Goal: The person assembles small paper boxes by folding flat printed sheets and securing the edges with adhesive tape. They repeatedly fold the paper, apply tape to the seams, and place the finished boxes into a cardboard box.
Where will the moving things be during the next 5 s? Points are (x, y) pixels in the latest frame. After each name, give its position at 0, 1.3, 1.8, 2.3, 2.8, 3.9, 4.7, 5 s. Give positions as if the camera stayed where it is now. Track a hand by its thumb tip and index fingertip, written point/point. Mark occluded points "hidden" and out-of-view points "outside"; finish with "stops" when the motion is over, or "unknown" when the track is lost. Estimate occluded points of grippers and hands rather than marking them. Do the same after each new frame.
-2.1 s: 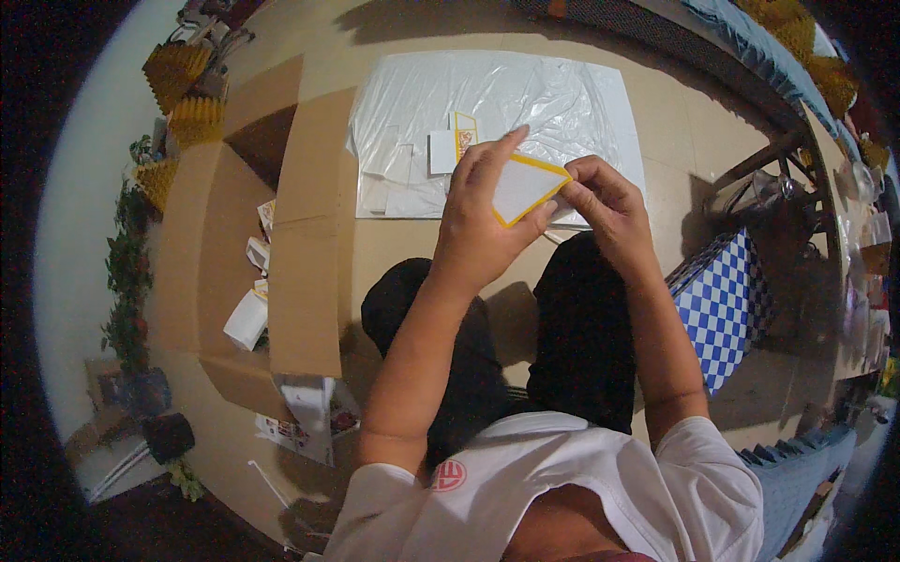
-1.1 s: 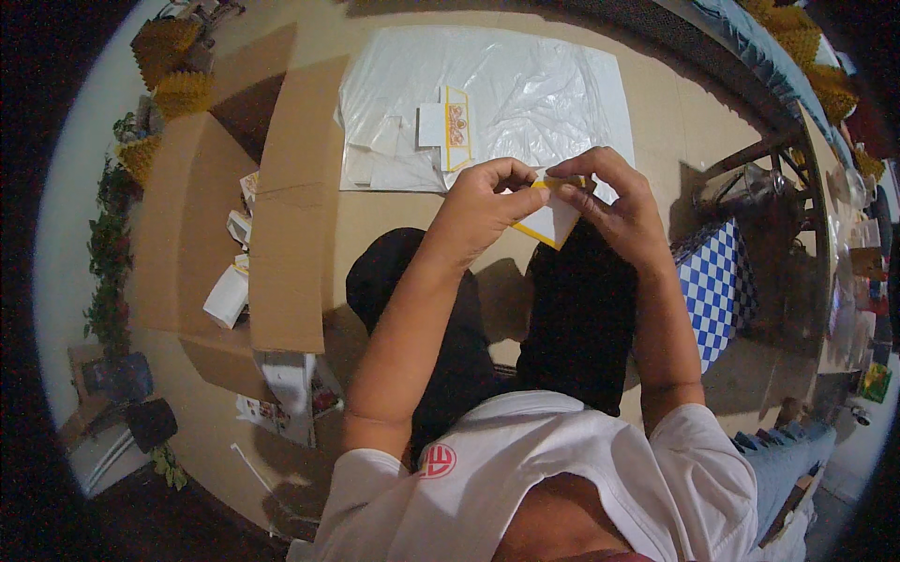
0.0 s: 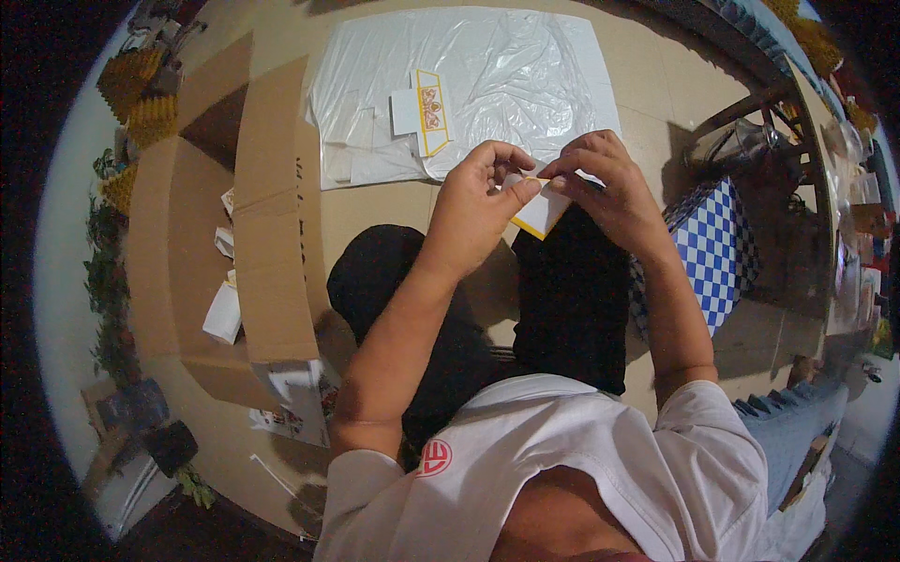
folded white paper box with yellow trim: (541, 208) (468, 156) (451, 158) (368, 117) (210, 227) stops
printed paper box sheet with yellow trim: (422, 112) (422, 112) (422, 112) (422, 112) (422, 112) (410, 103) (366, 114) (415, 106)
left hand: (538, 186)/(528, 165) (384, 132)/(413, 125) (392, 143)/(426, 124) (271, 192)/(286, 164) (352, 188)/(357, 173) (380, 213)/(394, 206) (407, 153)/(375, 109) (377, 78)/(374, 69)
right hand: (558, 185)/(556, 173) (618, 140)/(578, 117) (598, 152)/(575, 150) (611, 117)/(584, 103) (580, 165)/(574, 162) (430, 149)/(442, 136) (451, 67)/(449, 57) (536, 12)/(510, 9)

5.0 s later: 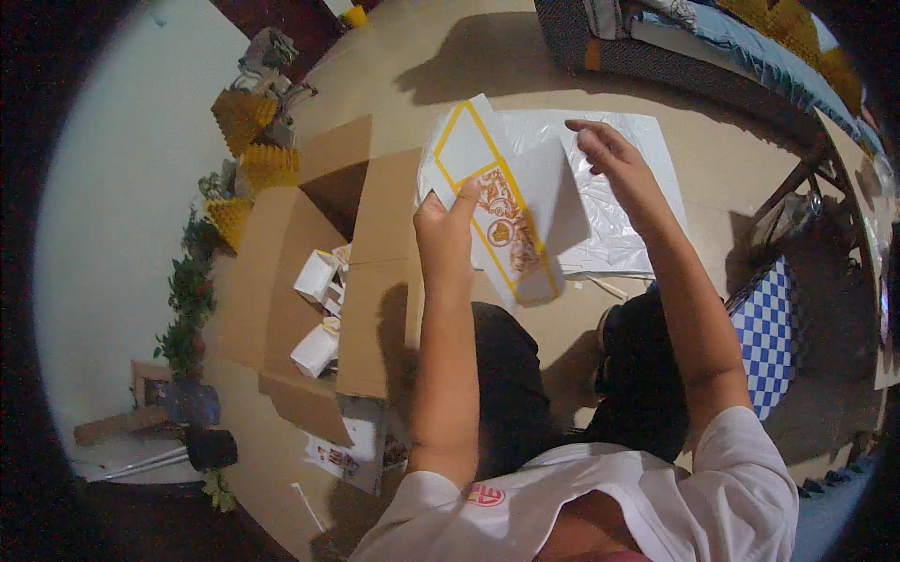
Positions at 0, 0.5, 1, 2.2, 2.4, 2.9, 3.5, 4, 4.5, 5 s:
printed paper box sheet with yellow trim: (506, 208) (552, 201) (561, 206) (575, 241) (572, 243) (593, 259) (536, 231) (564, 158) (521, 140) (527, 141)
left hand: (481, 183)/(478, 175) (505, 150)/(505, 144) (525, 157)/(525, 156) (555, 158)/(534, 131) (570, 160)/(551, 134) (573, 178)/(563, 146) (484, 153)/(449, 127) (539, 173)/(524, 163) (544, 182)/(522, 161) (544, 181)/(520, 158)
right hand: (587, 134)/(572, 129) (578, 139)/(577, 137) (571, 139)/(575, 143) (573, 141)/(546, 152) (564, 145)/(551, 144) (572, 145)/(564, 141) (538, 191)/(534, 192) (600, 139)/(587, 144) (577, 162)/(572, 175) (570, 172)/(544, 186)

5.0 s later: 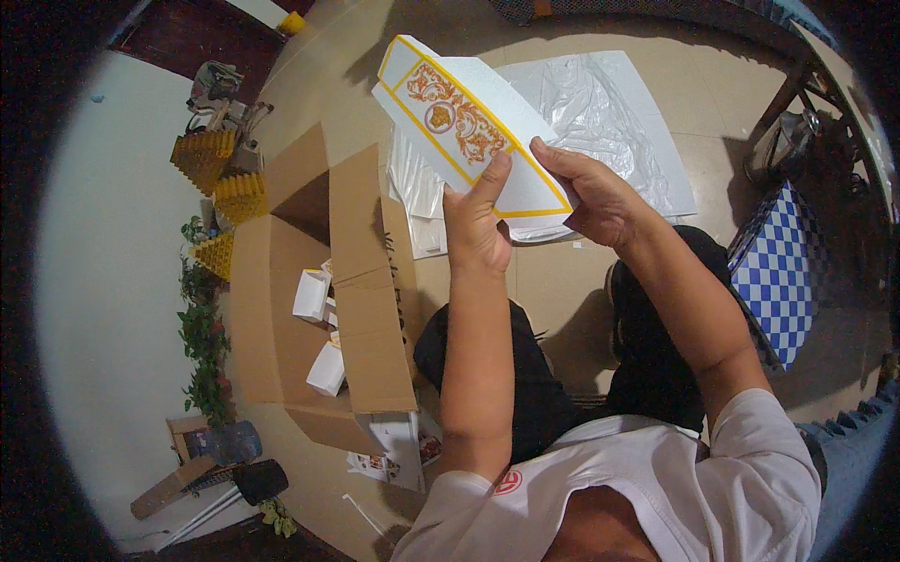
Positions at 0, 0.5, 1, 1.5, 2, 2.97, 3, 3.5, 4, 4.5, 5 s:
printed paper box sheet with yellow trim: (467, 124) (444, 114) (442, 116) (441, 134) (471, 152) (447, 148) (443, 148) (485, 129) (529, 188) (556, 178) (560, 208)
left hand: (508, 158)/(477, 135) (499, 152)/(463, 134) (483, 152)/(464, 137) (480, 154)/(479, 142) (479, 153)/(487, 144) (474, 156)/(474, 141) (470, 156)/(471, 141) (442, 180)/(439, 184) (485, 158)/(470, 152) (527, 177)/(523, 176) (551, 177)/(544, 163)
right hand: (537, 141)/(511, 162) (536, 144)/(524, 145) (531, 149)/(523, 167) (550, 130)/(543, 141) (563, 115)/(536, 123) (559, 122)/(537, 127) (557, 126)/(535, 130) (558, 132)/(555, 109) (571, 137)/(561, 114) (571, 128)/(562, 122) (562, 149)/(557, 142)

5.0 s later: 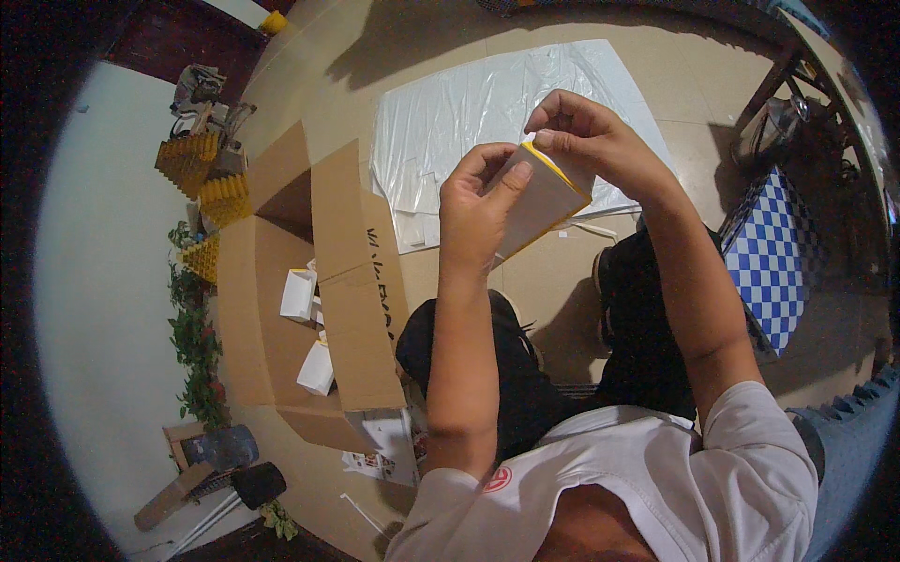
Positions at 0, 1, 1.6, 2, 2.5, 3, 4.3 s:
printed paper box sheet with yellow trim: (540, 197) (506, 189) (493, 158) (533, 180) (545, 185) (560, 177) (531, 163)
piece of clear adhesive tape: hidden hidden hidden hidden hidden (658, 256) (556, 154)
left hand: (529, 166)/(522, 152) (473, 152)/(462, 145) (469, 155)/(454, 151) (509, 178)/(501, 175) (525, 176)/(514, 175) (535, 171)/(523, 166) (511, 157)/(507, 156)
right hand: (540, 137)/(534, 130) (530, 145)/(520, 136) (678, 123)/(665, 115) (660, 255)/(662, 250) (653, 245)/(656, 247) (662, 254)/(659, 259) (574, 152)/(564, 145)

